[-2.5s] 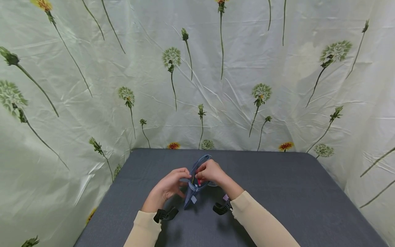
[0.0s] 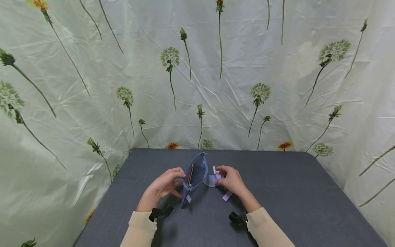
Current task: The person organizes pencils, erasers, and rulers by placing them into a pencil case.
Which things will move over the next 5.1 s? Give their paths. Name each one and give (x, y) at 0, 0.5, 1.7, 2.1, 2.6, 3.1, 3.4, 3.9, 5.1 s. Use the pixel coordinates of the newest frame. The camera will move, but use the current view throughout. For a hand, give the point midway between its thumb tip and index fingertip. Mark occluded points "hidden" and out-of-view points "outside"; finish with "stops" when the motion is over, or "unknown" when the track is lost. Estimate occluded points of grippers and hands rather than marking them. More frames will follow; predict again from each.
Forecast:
clear plastic protractor: (210, 181) (211, 181) (216, 183) (217, 183) (218, 181) (219, 177) (217, 177) (216, 173) (206, 170)
right hand: (214, 176) (214, 179) (223, 185) (223, 184) (223, 182) (224, 179) (224, 180) (222, 175) (211, 169)

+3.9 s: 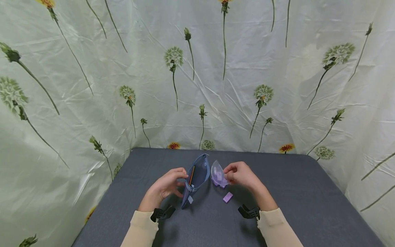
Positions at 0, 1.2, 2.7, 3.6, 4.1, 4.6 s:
clear plastic protractor: (218, 174) (208, 170) (203, 171) hidden hidden hidden
right hand: (223, 176) (212, 170) (212, 168) (219, 183) (225, 192) (226, 195)

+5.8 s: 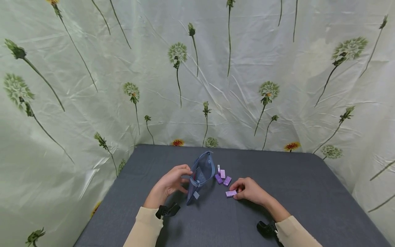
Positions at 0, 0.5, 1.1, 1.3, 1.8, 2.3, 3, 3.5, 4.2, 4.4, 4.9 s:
light purple eraser: (231, 193) (231, 194) (229, 191) (228, 190) (226, 183) (220, 175) (214, 170) (211, 173) (206, 174) (204, 175) (202, 175)
right hand: (231, 196) (231, 195) (228, 193) (227, 192) (225, 186) (220, 178) (214, 173) (211, 175) (205, 176) (204, 176) (201, 177)

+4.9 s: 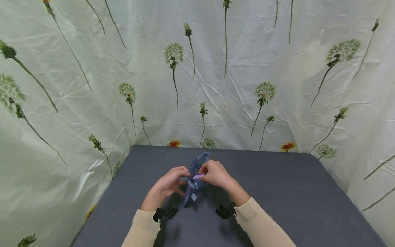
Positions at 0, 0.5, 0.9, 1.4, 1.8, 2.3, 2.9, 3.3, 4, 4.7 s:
right hand: (198, 179) (196, 180) (196, 178) (199, 175) (205, 173) (215, 170) (222, 173) (224, 177) (224, 182) (225, 185)

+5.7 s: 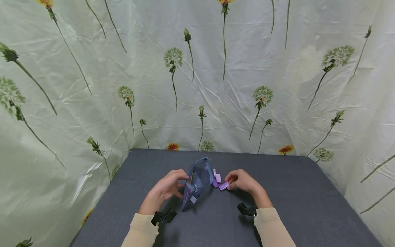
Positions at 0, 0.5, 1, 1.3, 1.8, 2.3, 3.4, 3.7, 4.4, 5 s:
purple eraser: (224, 186) (225, 185) (226, 184) (227, 182) (227, 179) (225, 178) (219, 176) (214, 175) (203, 175) (197, 177)
right hand: (226, 186) (227, 185) (227, 184) (228, 182) (228, 179) (225, 179) (218, 176) (213, 176) (202, 175) (196, 178)

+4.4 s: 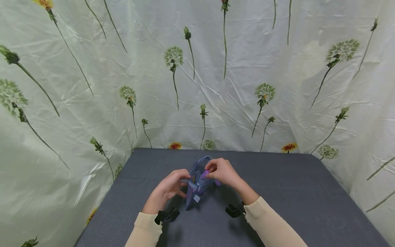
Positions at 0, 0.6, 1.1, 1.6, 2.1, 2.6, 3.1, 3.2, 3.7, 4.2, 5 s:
right hand: (204, 174) (198, 177) (198, 174) (211, 166) (216, 170) (217, 177) (215, 181) (214, 181) (213, 185) (216, 187) (218, 187)

